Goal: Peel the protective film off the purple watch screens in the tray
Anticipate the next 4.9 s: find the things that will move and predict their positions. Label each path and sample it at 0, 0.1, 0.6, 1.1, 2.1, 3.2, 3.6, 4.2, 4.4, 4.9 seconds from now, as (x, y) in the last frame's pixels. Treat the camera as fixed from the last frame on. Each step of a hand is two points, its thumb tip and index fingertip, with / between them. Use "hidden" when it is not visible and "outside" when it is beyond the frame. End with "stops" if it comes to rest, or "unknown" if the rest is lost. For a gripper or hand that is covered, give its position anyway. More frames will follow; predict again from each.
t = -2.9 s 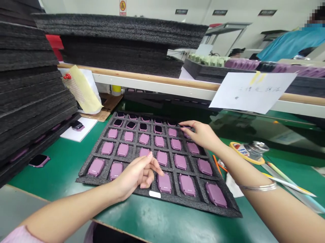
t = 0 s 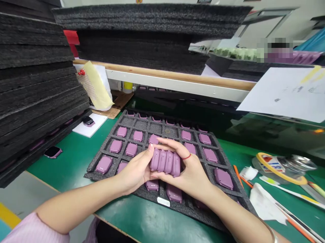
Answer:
stack of four purple watches: (165, 162) (169, 163) (169, 167) (168, 168) (163, 173) (167, 169) (167, 170) (172, 169) (174, 172) (182, 171)
orange pointed stick: (238, 175) (238, 175) (238, 175) (238, 175) (238, 175) (238, 175) (238, 175) (238, 175) (238, 175) outside
left hand: (159, 143)/(168, 151) (160, 145)/(168, 152) (176, 163)/(171, 163) (183, 192)/(177, 161) (180, 192)/(177, 165) (184, 192)/(176, 156) (185, 196)/(173, 154) (178, 184)/(165, 155) (180, 186)/(169, 162) (177, 180)/(165, 157)
right hand: (151, 173)/(157, 140) (152, 174)/(159, 139) (156, 173)/(161, 138) (155, 180)/(165, 133) (186, 148)/(171, 130) (157, 185)/(170, 131) (155, 186)/(169, 133) (220, 157)/(214, 160) (246, 178)/(244, 182) outside

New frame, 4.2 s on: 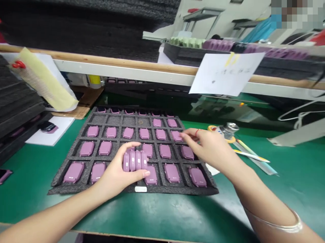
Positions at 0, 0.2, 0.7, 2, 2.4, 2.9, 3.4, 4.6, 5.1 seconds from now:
orange pointed stick: (195, 148) (195, 148) (268, 113) (157, 165) (153, 168) (152, 170) (154, 168) (159, 165) (160, 164)
left hand: (150, 172)/(138, 147) (151, 172)/(141, 153) (149, 168)/(138, 149) (153, 175)/(142, 155) stops
right hand: (182, 137)/(179, 141) (202, 149)/(202, 153) (256, 117)/(249, 118) (147, 166)/(146, 170) (145, 167)/(145, 173) (145, 168)/(145, 175) (145, 166)/(145, 173) (146, 165)/(149, 172) (146, 169)/(147, 173)

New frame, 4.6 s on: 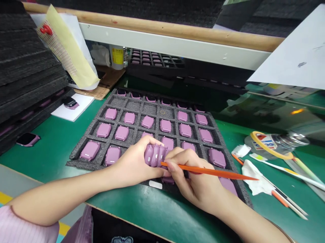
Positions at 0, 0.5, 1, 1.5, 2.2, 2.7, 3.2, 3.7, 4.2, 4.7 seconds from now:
orange pointed stick: (209, 171) (210, 170) (207, 172) (210, 172) (262, 178) (256, 189) stops
small white wipe: (241, 151) (241, 151) (241, 151) (241, 151) (241, 151) (290, 134) (282, 123) (159, 162) (160, 156) (161, 157)
left hand: (172, 174)/(160, 149) (172, 174)/(160, 149) (172, 174)/(160, 149) (173, 173)/(160, 149) (169, 167)/(157, 146) (167, 168)/(156, 146) (171, 176)/(160, 150) (172, 176)/(159, 150) (171, 174)/(159, 149) (172, 174)/(159, 150)
right hand: (168, 160)/(171, 169) (168, 164)/(169, 170) (167, 162)/(170, 171) (166, 161)/(170, 169) (244, 165)/(249, 177) (281, 133)/(277, 130) (266, 125)/(271, 129) (166, 160)/(162, 162) (168, 155)/(164, 159) (169, 157)/(163, 160)

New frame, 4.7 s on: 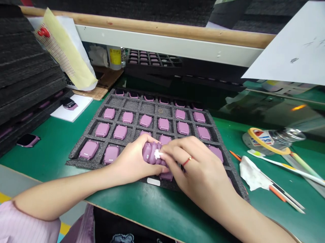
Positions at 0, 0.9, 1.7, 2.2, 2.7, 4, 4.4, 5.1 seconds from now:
small white wipe: (158, 155) (158, 153) (191, 149) (238, 161) stops
large white cloth: (253, 174) (253, 174) (253, 174) (253, 174) hidden (165, 147) (156, 166) (166, 163)
left hand: (169, 171)/(157, 148) (168, 170)/(156, 148) (166, 166)/(155, 145) (165, 166)/(155, 146) (166, 173)/(158, 148) (169, 178)/(155, 151) stops
right hand: (165, 154)/(160, 157) (166, 153)/(161, 158) (190, 149)/(191, 144) (264, 156)/(256, 154) unknown

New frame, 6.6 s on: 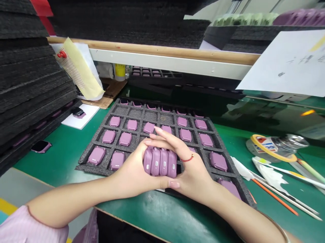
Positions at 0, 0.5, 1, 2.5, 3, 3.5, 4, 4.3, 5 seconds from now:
stack of four purple watches: (160, 163) (167, 168) (170, 169) (168, 166) (163, 169) (160, 170) (161, 172) (162, 174) (169, 168)
left hand: (180, 185)/(164, 145) (183, 192)/(170, 152) (175, 191)/(172, 152) (173, 165)/(169, 153) (179, 180)/(171, 153) (176, 186)/(175, 159) (175, 184)/(176, 159) (173, 187)/(176, 161) (176, 196)/(169, 135)
right hand: (152, 173)/(156, 130) (153, 177)/(158, 138) (154, 183)/(173, 130) (155, 171)/(171, 132) (151, 179)/(166, 135) (192, 145)/(173, 127) (171, 177)/(155, 145) (182, 149)/(155, 144) (153, 175)/(174, 123)

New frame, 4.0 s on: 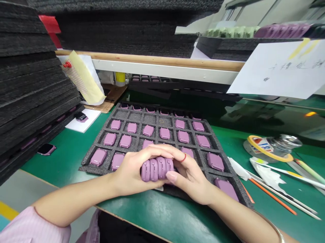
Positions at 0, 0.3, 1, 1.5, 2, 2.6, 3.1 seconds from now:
stack of four purple watches: (157, 169) (159, 172) (165, 166) (155, 166) (152, 162) (154, 167) (154, 166)
left hand: (171, 181)/(172, 158) (169, 185)/(172, 160) (173, 193)/(164, 135) (177, 183)/(176, 160) (154, 147)/(167, 155) (149, 150)/(171, 161) (148, 150)/(170, 158)
right hand: (166, 173)/(152, 145) (176, 149)/(152, 145) (151, 174)/(169, 125) (148, 176)/(152, 140) (165, 164)/(166, 166) (159, 181)/(163, 148) (159, 181)/(163, 146)

